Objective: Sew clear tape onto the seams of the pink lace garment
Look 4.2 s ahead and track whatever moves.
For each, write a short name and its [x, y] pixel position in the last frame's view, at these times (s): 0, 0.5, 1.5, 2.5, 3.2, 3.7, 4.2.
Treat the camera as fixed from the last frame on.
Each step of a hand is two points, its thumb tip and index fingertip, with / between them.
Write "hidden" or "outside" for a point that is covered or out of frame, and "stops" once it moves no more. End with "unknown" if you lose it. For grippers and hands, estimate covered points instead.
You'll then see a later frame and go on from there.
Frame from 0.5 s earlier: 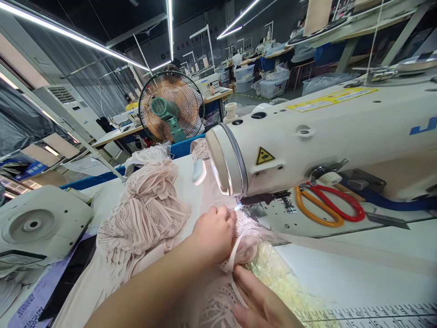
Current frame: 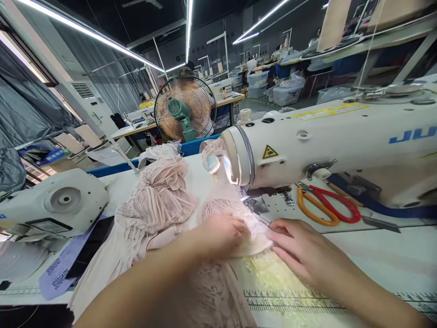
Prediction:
pink lace bra: [222, 251] [226, 261] [215, 237] [225, 241] [236, 251] [241, 254] [236, 245]
left hand: [236, 245]/[236, 247] [249, 249]/[256, 245] [238, 216]/[245, 215] [235, 211]/[229, 213] [236, 242]/[247, 225] [233, 250]/[249, 226] [233, 230]/[256, 223]
right hand: [279, 245]/[267, 238] [281, 276]/[266, 259] [255, 238]/[249, 225] [268, 277]/[257, 240] [273, 267]/[256, 250] [279, 266]/[260, 253] [278, 263]/[262, 253]

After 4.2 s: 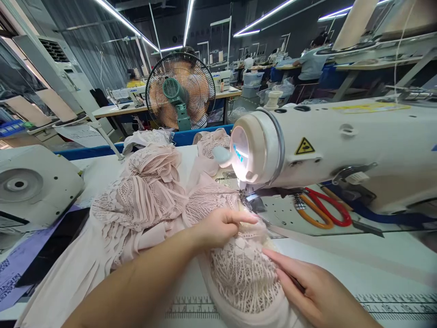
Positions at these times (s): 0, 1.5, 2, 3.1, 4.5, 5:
pink lace bra: [232, 246] [233, 238] [231, 224] [225, 206] [222, 190] [216, 180]
left hand: [232, 230]/[256, 223] [240, 221]/[236, 213] [249, 234]/[238, 223] [216, 221]/[221, 189] [263, 280]/[259, 257] [250, 255]/[254, 247]
right hand: [278, 267]/[258, 254] [269, 239]/[249, 226] [262, 229]/[249, 220] [261, 240]/[247, 213] unknown

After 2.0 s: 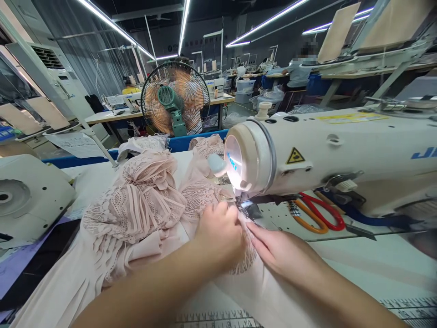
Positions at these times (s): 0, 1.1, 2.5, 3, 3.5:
pink lace bra: [229, 232] [222, 214] [219, 197] [213, 187] [207, 182]
left hand: [247, 243]/[235, 231] [213, 229]/[217, 196] [263, 292]/[257, 267] [249, 265]/[252, 256] [235, 239]/[243, 235]
right hand: [259, 237]/[247, 228] [259, 248]/[244, 220] unknown

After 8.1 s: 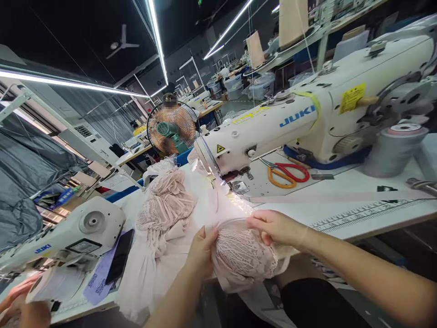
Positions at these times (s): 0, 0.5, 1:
pink lace bra: [240, 255] [264, 257] [256, 270]
left hand: [221, 230]/[222, 224] [261, 238]/[261, 251] [244, 233]/[246, 232]
right hand: [248, 219]/[258, 227] [250, 229]/[257, 232] [244, 227]/[260, 230]

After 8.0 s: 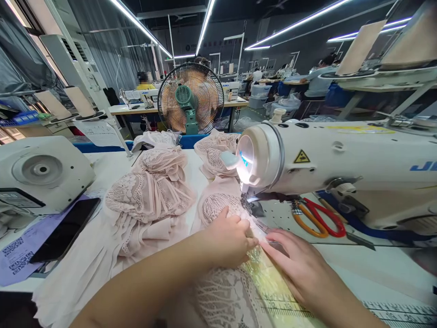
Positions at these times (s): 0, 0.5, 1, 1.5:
pink lace bra: [222, 255] [219, 245] [216, 238] [214, 234]
left hand: [250, 259]/[256, 244] [240, 230]/[248, 227] [233, 214]/[241, 217] [230, 207]/[236, 208]
right hand: [282, 260]/[260, 244] [269, 237]/[252, 224] [265, 230]/[251, 220] [263, 231]/[250, 220]

